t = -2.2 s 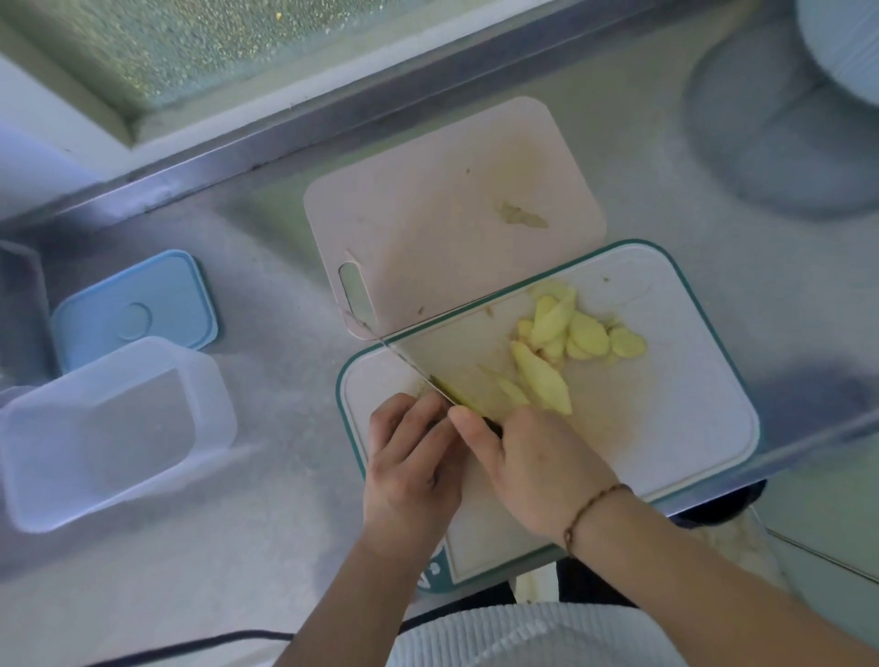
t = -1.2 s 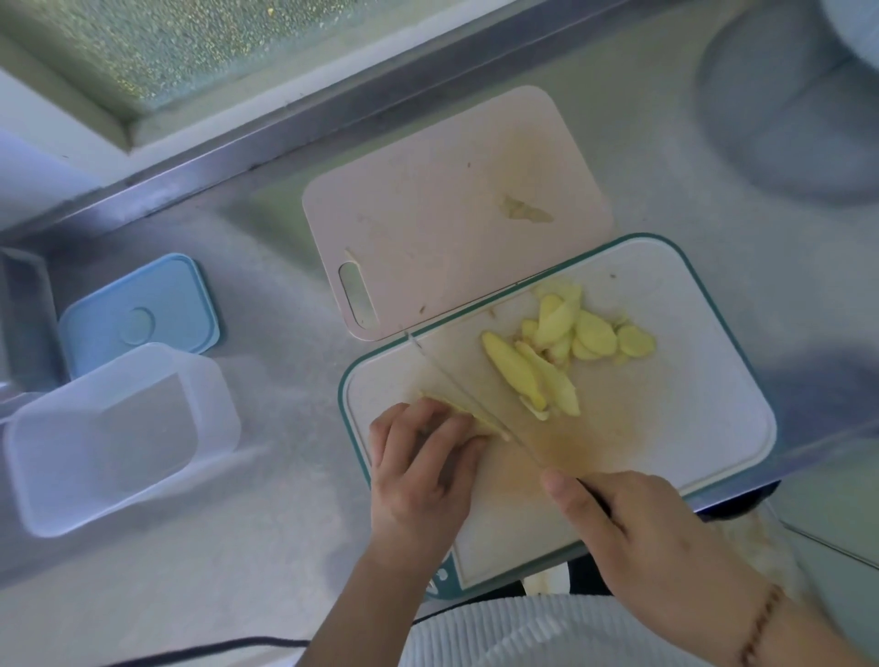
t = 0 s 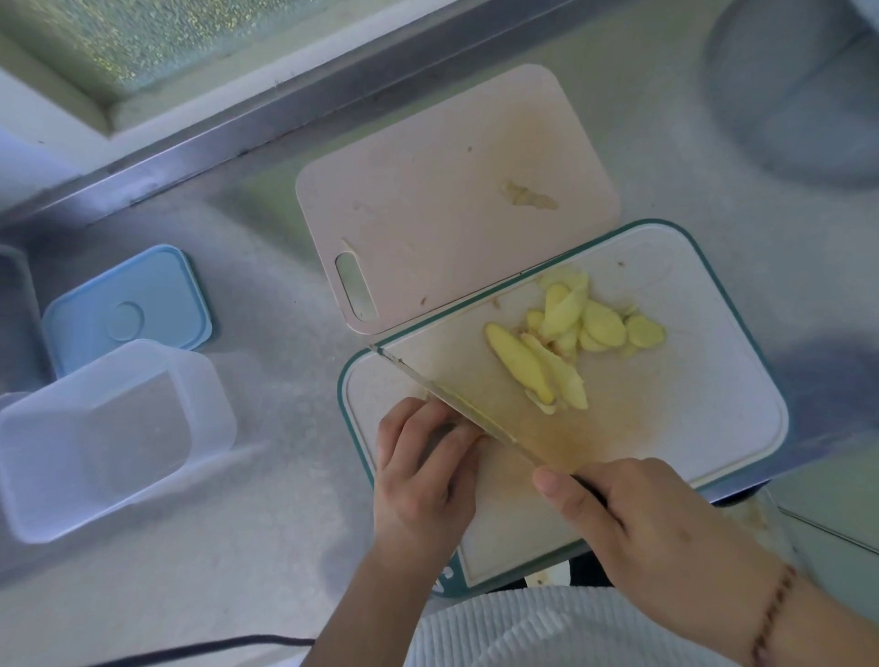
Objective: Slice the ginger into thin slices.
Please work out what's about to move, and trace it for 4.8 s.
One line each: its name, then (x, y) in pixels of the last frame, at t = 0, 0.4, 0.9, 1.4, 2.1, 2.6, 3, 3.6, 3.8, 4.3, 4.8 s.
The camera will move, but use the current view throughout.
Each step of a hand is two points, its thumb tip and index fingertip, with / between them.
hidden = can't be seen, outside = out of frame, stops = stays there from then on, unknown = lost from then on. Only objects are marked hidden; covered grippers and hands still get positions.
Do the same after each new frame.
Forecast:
steel cleaver with black handle: (460, 407) (460, 410) (461, 409) (461, 404) (472, 400) (443, 382) (462, 417) (513, 415) (570, 427) (647, 425) (785, 392)
pale curved ginger slice: hidden hidden hidden hidden hidden hidden (473, 410) (521, 389) (548, 380) (530, 348) (513, 319)
left hand: (457, 429)/(468, 418) (454, 428)/(470, 416) (452, 430)/(471, 419) (451, 430)/(470, 416) (456, 424)/(469, 417) (462, 425)/(473, 417) (449, 435)/(470, 436) (513, 448)/(524, 452) (547, 404)/(528, 393) (577, 382)/(568, 391) (517, 335)/(512, 320)
right hand: (543, 481)/(621, 532) (538, 479)/(619, 526) (538, 475)/(619, 529) (539, 462)/(614, 526) (544, 447)/(623, 504) (512, 437)/(574, 484) (554, 480)/(619, 529) (581, 491)/(655, 489) (598, 493)/(674, 475) (687, 475)/(757, 448) outside

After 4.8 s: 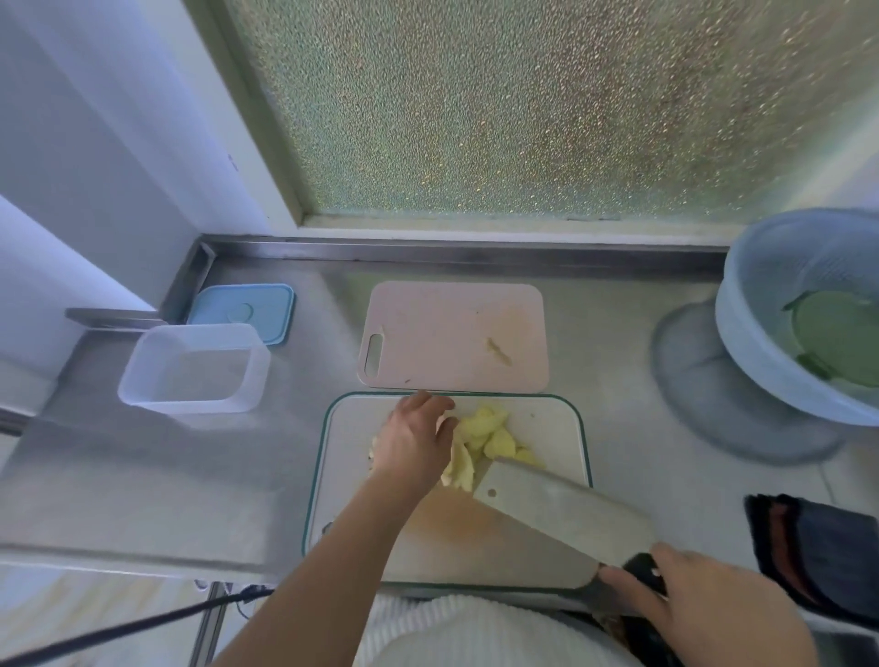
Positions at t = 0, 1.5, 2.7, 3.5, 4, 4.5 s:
steel cleaver with black handle: (566, 513) (385, 436) (391, 432) (387, 429) (380, 412) (378, 451)
pale curved ginger slice: (452, 415) (483, 429) stops
left hand: (445, 421)/(448, 412) (392, 464)/(397, 462) (391, 469)/(395, 460) (390, 467)/(394, 465) (391, 468)/(392, 465) (378, 472)/(374, 482)
right hand: (608, 554)/(669, 603) (400, 479)/(435, 544) (409, 471)/(446, 536) (401, 465)/(427, 535) (393, 454)/(416, 515) (403, 499)/(436, 552)

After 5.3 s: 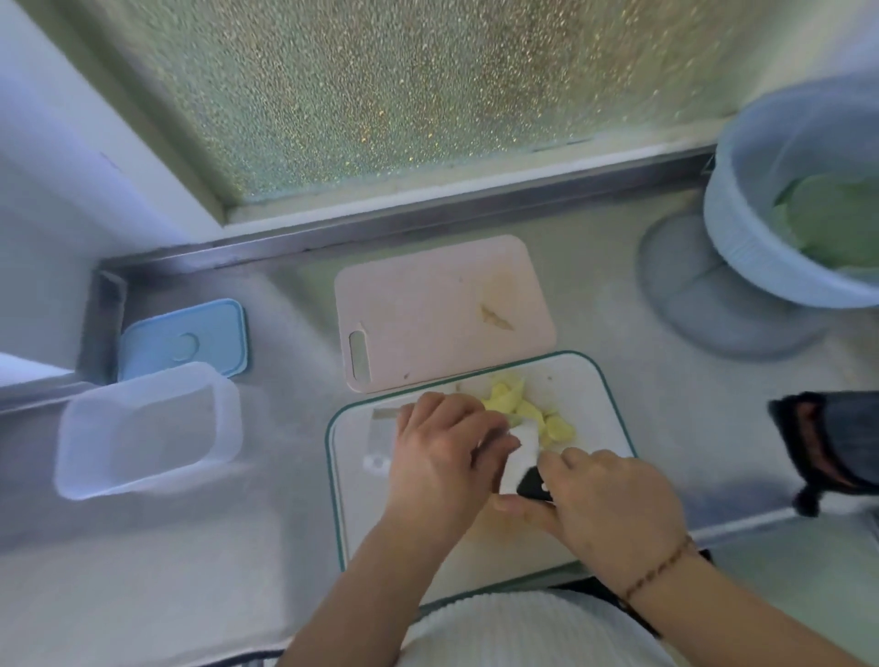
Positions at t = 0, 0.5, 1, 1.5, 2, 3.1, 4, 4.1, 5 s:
steel cleaver with black handle: (512, 454) (522, 472) (565, 459) (416, 449) (412, 445) (412, 455) (411, 448) (402, 439) (387, 425)
left hand: (507, 433)/(501, 429) (493, 331)/(497, 345) (374, 324)/(378, 311) (431, 473)/(427, 467) (421, 467)/(420, 470) (418, 468)/(421, 465) (419, 467)/(422, 472) (418, 467)/(419, 474) (418, 474)/(416, 478)
right hand: (502, 496)/(562, 492) (552, 501)/(617, 511) (650, 518)/(656, 520) (459, 490)/(488, 538) (462, 495)/(492, 540) (459, 501)/(511, 556) (452, 490)/(502, 551) (440, 483)/(487, 543) (425, 469)/(464, 535)

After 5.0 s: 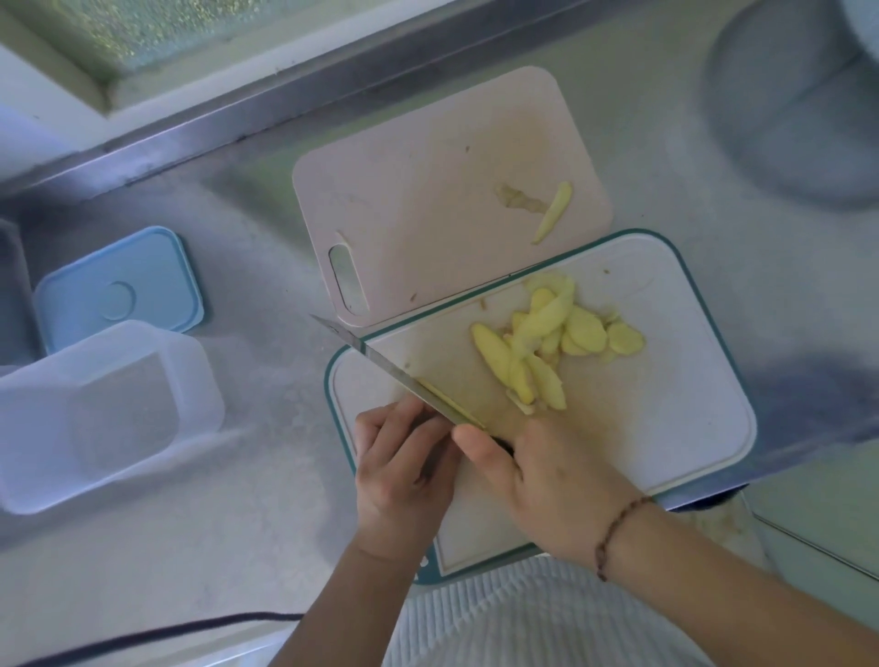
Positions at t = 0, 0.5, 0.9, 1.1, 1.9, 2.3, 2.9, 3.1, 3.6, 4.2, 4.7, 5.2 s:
steel cleaver with black handle: (398, 374) (425, 392) (407, 379) (402, 377) (382, 359) (468, 333) (450, 415) (477, 388) (417, 411) stops
left hand: (448, 419)/(447, 424) (453, 416)/(450, 417) (452, 415)/(449, 419) (450, 417)/(447, 421) (448, 418)/(448, 413) (456, 425)/(450, 420) (433, 440)/(444, 429) (437, 433)/(444, 424) (450, 430)/(445, 417) stops
right hand: (463, 433)/(522, 497) (488, 450)/(552, 509) (458, 439)/(521, 490) (462, 433)/(512, 497) (422, 405)/(483, 470) (511, 369)/(571, 433) (525, 469)/(595, 509) (554, 469)/(599, 501) (498, 477)/(577, 520) (493, 472)/(570, 519) (484, 478)/(560, 526) (480, 474)/(552, 521)

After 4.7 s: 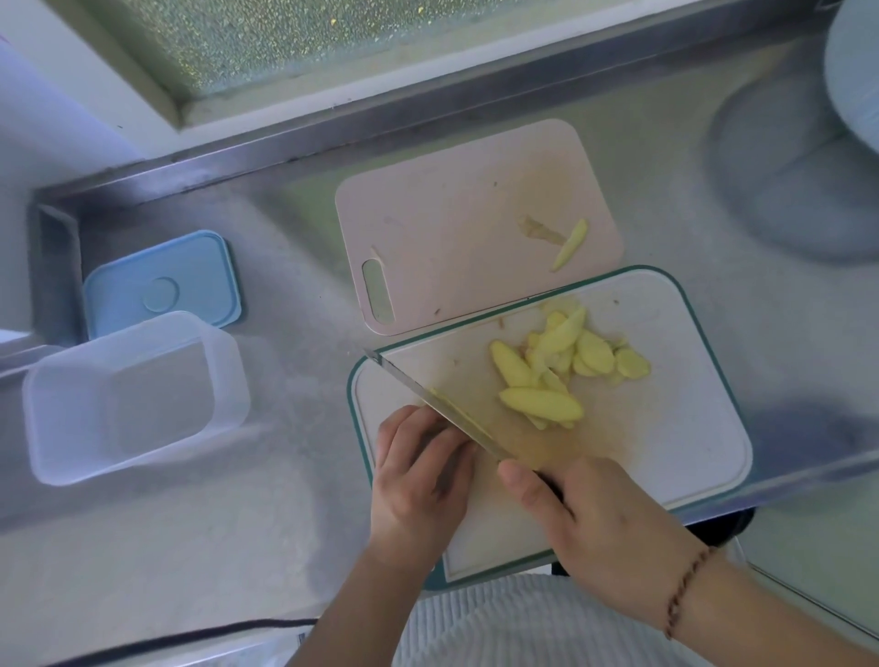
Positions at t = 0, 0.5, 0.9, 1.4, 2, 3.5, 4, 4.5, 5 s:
steel cleaver with black handle: (441, 407) (439, 406) (437, 401) (436, 397) (437, 396) (439, 383) (444, 396) (442, 399) (425, 383)
right hand: (505, 470)/(571, 523) (501, 467)/(562, 520) (496, 468)/(554, 522) (498, 452)/(563, 507) (500, 443)/(552, 506) (504, 445)/(555, 505) (510, 461)/(569, 522) (506, 455)/(554, 522) (482, 433)/(523, 498)

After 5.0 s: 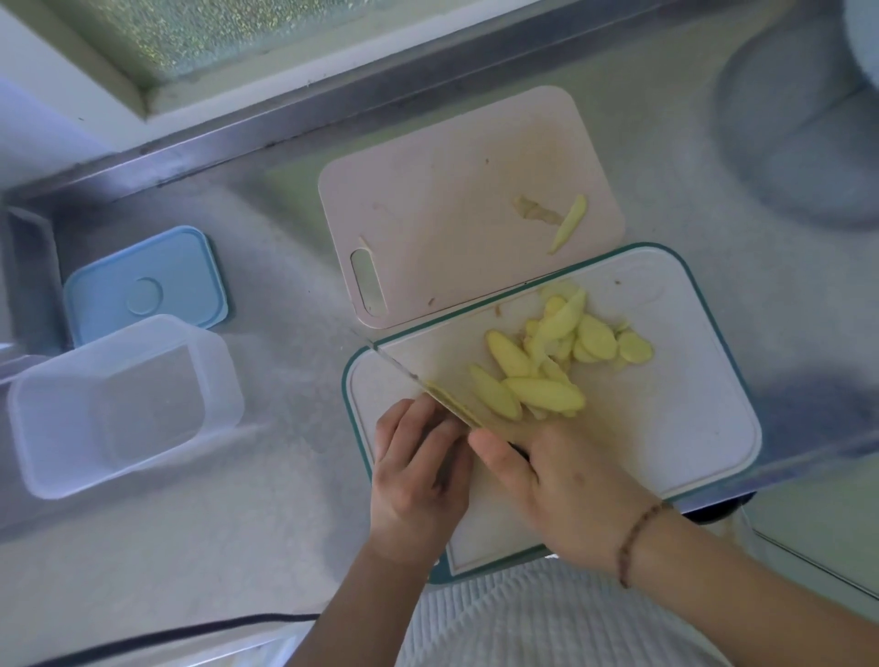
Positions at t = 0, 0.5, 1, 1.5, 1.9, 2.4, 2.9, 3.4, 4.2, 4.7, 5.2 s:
steel cleaver with black handle: (419, 381) (458, 399) (468, 405) (465, 352) (433, 395) (433, 392) (437, 390) (437, 400) (443, 386) (417, 373) (487, 347)
oval ginger slice: (494, 392) (494, 392) (494, 392) (509, 384) (490, 410) stops
right hand: (480, 433)/(526, 494) (519, 469)/(580, 525) (520, 471)/(566, 527) (523, 410)/(563, 471) (505, 467)/(574, 527) (500, 469)/(563, 527) (501, 462)/(553, 531) (507, 465)/(558, 521) (508, 451)/(556, 525) (462, 430)/(510, 488) (550, 413)/(604, 495)

